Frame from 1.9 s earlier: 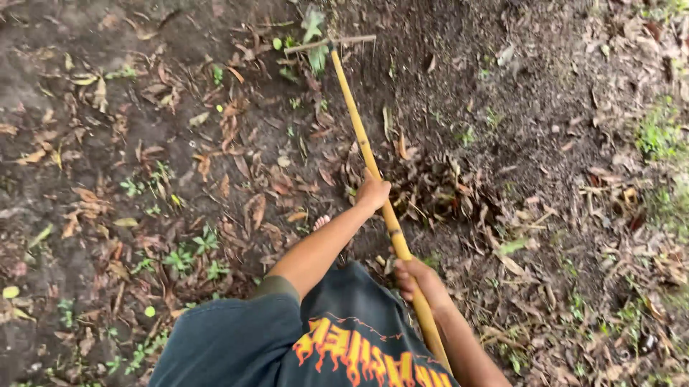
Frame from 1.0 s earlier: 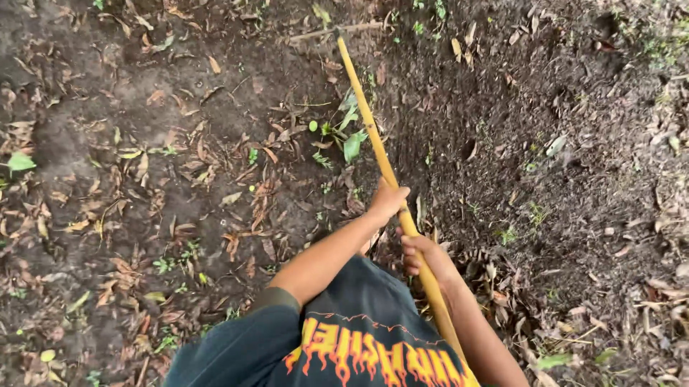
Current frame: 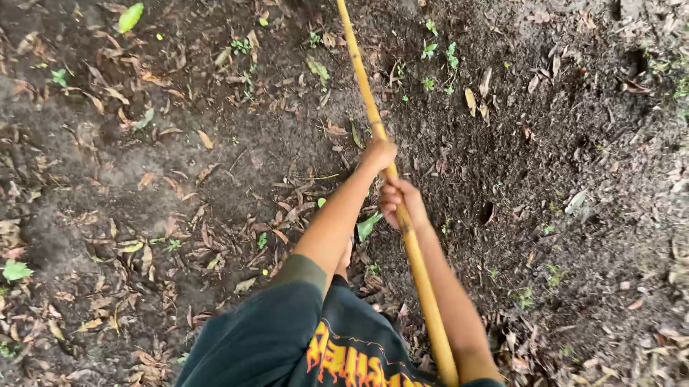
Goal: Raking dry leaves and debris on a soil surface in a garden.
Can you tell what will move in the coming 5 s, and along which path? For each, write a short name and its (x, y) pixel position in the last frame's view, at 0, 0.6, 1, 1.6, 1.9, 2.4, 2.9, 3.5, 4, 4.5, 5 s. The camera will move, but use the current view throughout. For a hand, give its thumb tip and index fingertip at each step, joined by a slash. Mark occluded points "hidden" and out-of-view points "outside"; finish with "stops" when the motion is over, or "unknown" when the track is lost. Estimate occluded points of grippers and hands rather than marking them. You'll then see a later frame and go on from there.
rake with yellow bamboo handle: (385, 156) (394, 204) (426, 294) (423, 357) outside outside outside outside outside outside outside
left hand: (394, 144)/(382, 137) (397, 197)/(393, 196) (424, 273)/(405, 246) (427, 343)/(416, 332) outside/(406, 379) outside outside outside outside (370, 379)/(344, 367) outside
right hand: (388, 176)/(380, 177) (418, 264)/(410, 265) (453, 352)/(446, 357) outside outside outside outside outside outside outside outside

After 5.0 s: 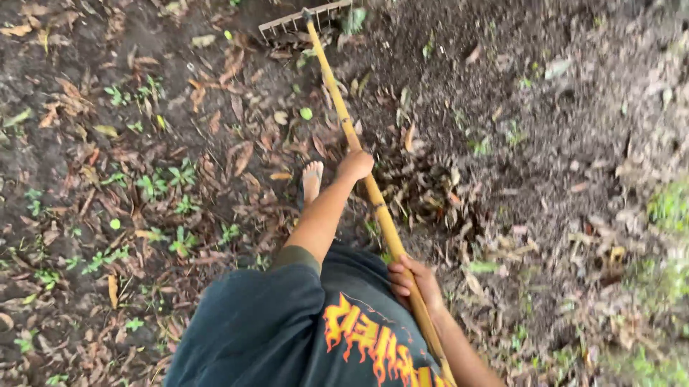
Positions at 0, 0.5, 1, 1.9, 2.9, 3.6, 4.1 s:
rake with yellow bamboo handle: (368, 177) (426, 257) (426, 187) (419, 142) (429, 318) (461, 292) (472, 161)
left hand: (366, 165)/(364, 166) (434, 266)/(433, 241) (430, 179)/(427, 154) (425, 128)/(415, 138) (435, 320)/(424, 309) (465, 300)/(453, 289) (474, 175)/(464, 171)
right hand: (404, 255)/(401, 262) outside/(445, 373) (437, 287)/(425, 267) (437, 208)/(430, 206) outside (456, 363)/(451, 349) (469, 221)/(466, 216)

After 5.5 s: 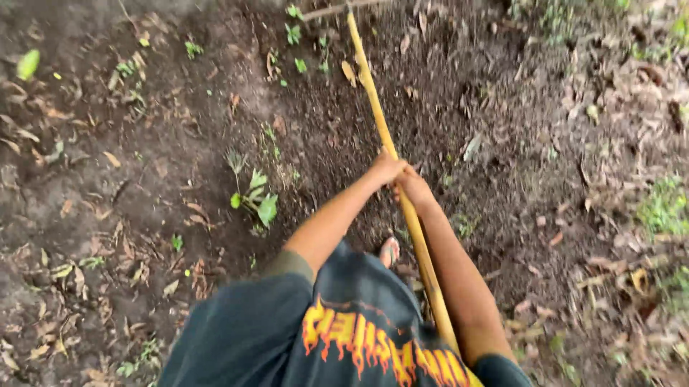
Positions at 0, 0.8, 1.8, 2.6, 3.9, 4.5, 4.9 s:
rake with yellow bamboo handle: (395, 167) (389, 256) outside outside outside outside outside
left hand: (406, 170)/(389, 158) (396, 245)/(374, 230) outside outside outside outside (156, 383)/(159, 380)
right hand: (394, 181)/(390, 176) (404, 312)/(398, 309) outside outside outside outside outside

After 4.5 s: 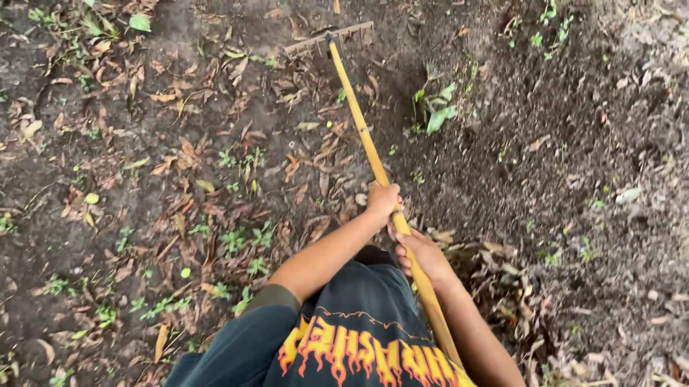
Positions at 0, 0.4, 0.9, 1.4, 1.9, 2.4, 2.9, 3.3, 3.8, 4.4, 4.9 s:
rake with yellow bamboo handle: (385, 188) (403, 107) (386, 5) outside outside (399, 63) (380, 145) (365, 203) (390, 272) (387, 279) (341, 146)
left hand: (396, 186)/(393, 189) (414, 113)/(409, 117) (397, 12)/(394, 19) outside (389, 1)/(385, 9) (402, 82)/(399, 88) (387, 153)/(386, 155) (375, 196)/(366, 191) (394, 249)/(389, 249) (391, 250)/(387, 252) (345, 126)/(344, 132)
right hand: (401, 239)/(397, 235) (419, 134)/(416, 136) (388, 4)/(388, 10) outside outside (416, 86)/(401, 83) (398, 188)/(383, 181) (378, 272)/(361, 262) outside outside/(405, 386) (339, 168)/(337, 168)

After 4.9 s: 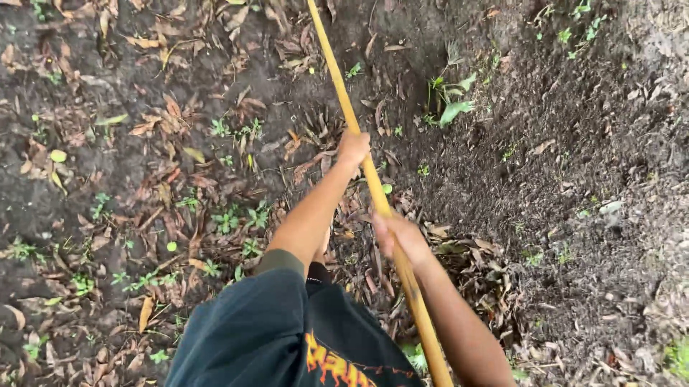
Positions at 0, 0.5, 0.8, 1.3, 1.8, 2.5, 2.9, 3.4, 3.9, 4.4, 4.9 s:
rake with yellow bamboo handle: (369, 170) (356, 129) (356, 153) (407, 277) (432, 342) (395, 196) (405, 167) (420, 227) (432, 314) (430, 311) (436, 260)
left hand: (368, 135)/(365, 140) (356, 104)/(354, 109) (355, 131)/(345, 129) (403, 249)/(391, 240) (434, 320)/(408, 293) (382, 148)/(366, 141) (395, 133)/(390, 140) (416, 209)/(412, 213) (427, 288)/(407, 276) (423, 275)/(412, 268) (435, 231)/(428, 227)
right hand: (377, 215)/(372, 212) (366, 134)/(358, 130) (383, 206)/(377, 201) outside/(448, 381) outside (410, 247)/(413, 246) (409, 172)/(405, 161) (440, 272)/(433, 263) outside outside (450, 286)/(438, 287)

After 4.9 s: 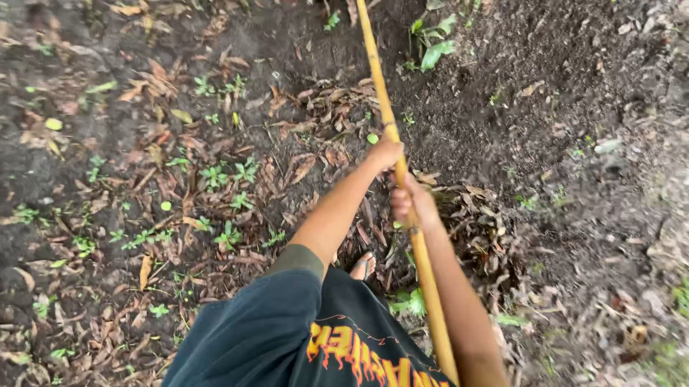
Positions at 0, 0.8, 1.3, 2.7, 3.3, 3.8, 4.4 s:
rake with yellow bamboo handle: (399, 163) (419, 258) (435, 278) (258, 5) outside outside (292, 69)
left hand: (402, 144)/(397, 144) (412, 229)/(402, 228) (428, 247)/(405, 232) (272, 7)/(257, 11) outside outside (302, 76)/(298, 80)
right hand: (406, 170)/(395, 174) (465, 355)/(446, 355) outside (285, 38)/(280, 50) outside outside (335, 101)/(322, 110)

